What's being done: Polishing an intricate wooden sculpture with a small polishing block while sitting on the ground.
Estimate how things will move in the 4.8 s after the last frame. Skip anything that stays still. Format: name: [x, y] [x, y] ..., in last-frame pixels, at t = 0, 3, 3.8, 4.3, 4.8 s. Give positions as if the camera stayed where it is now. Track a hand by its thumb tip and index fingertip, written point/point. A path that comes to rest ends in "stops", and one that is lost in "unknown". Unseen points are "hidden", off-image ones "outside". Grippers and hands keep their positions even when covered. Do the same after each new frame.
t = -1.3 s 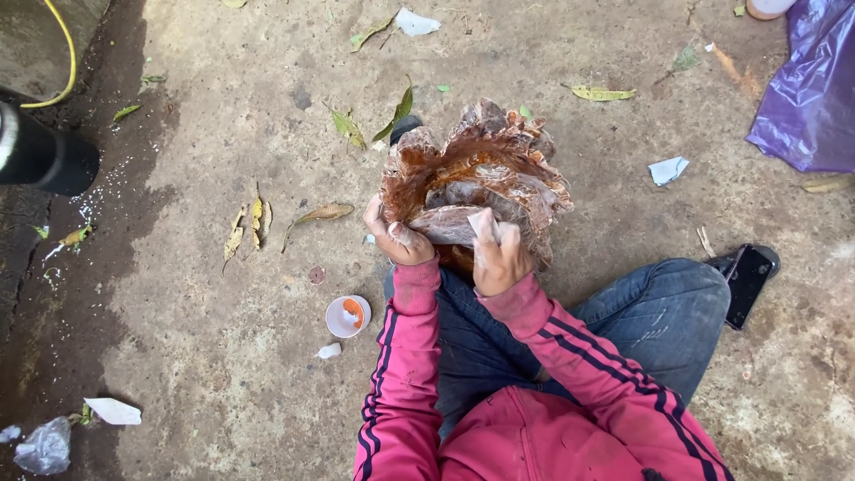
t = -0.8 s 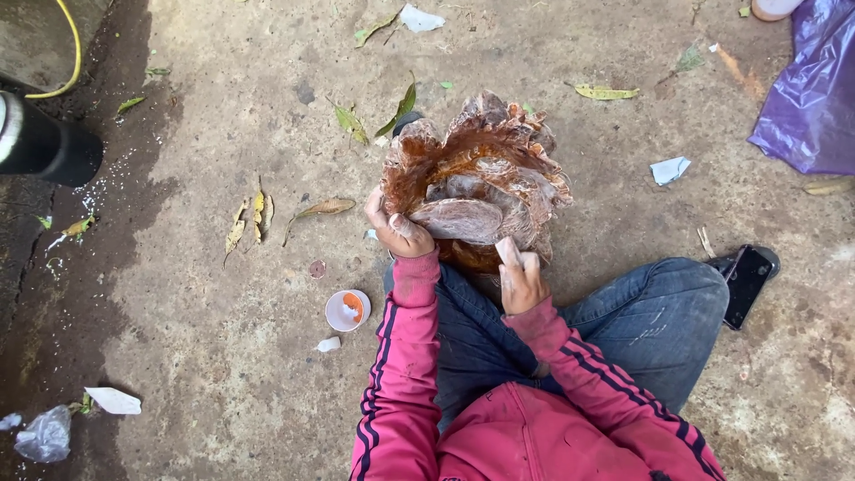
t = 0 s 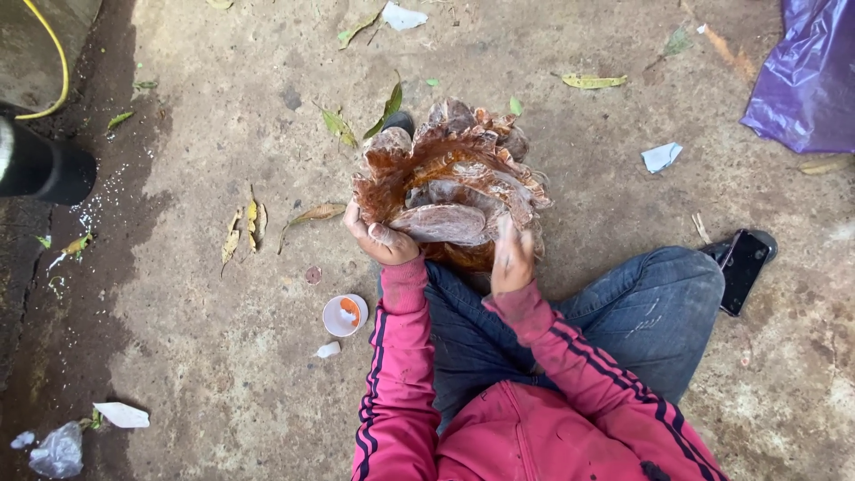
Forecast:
carved wooden sculpture: [453, 184] [453, 224] [457, 205] [456, 207] [464, 197]
small white polishing block: [506, 224] hidden [513, 304] [519, 300] [521, 305]
left hand: [374, 223]/[359, 191] [409, 212]/[394, 185] [378, 224]/[365, 200] [375, 222]/[364, 195] [388, 215]/[374, 191]
right hand: [502, 236]/[505, 216] [525, 295]/[515, 297] [511, 309]/[508, 300] [520, 304]/[514, 300] [521, 310]/[518, 308]

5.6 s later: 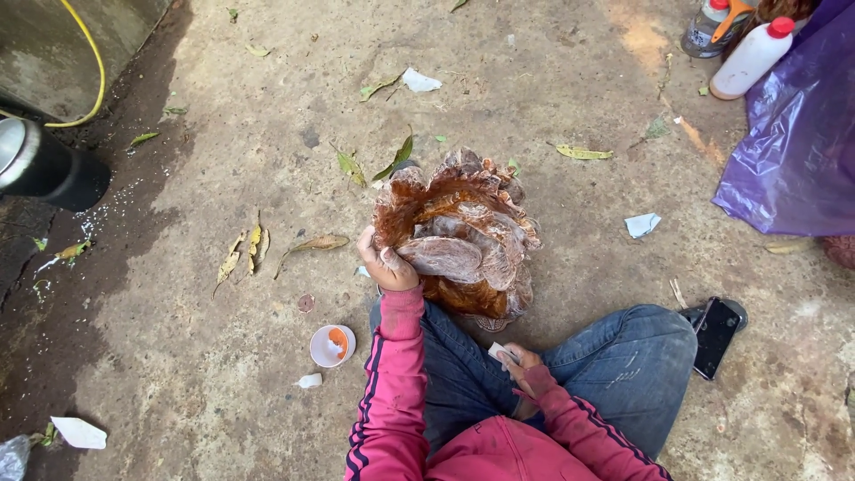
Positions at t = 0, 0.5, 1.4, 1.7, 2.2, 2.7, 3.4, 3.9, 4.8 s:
small white polishing block: [500, 353] [501, 349] [496, 355] [496, 354] [493, 353] [493, 355] [493, 354] [494, 354] [540, 324]
right hand: [499, 356]/[498, 357] [502, 351]/[501, 358] [497, 355]/[495, 362] [496, 355]/[493, 360] [494, 354]/[492, 361] [494, 354]/[492, 362] [493, 355]/[491, 363] [494, 354]/[492, 361] [533, 321]/[536, 327]

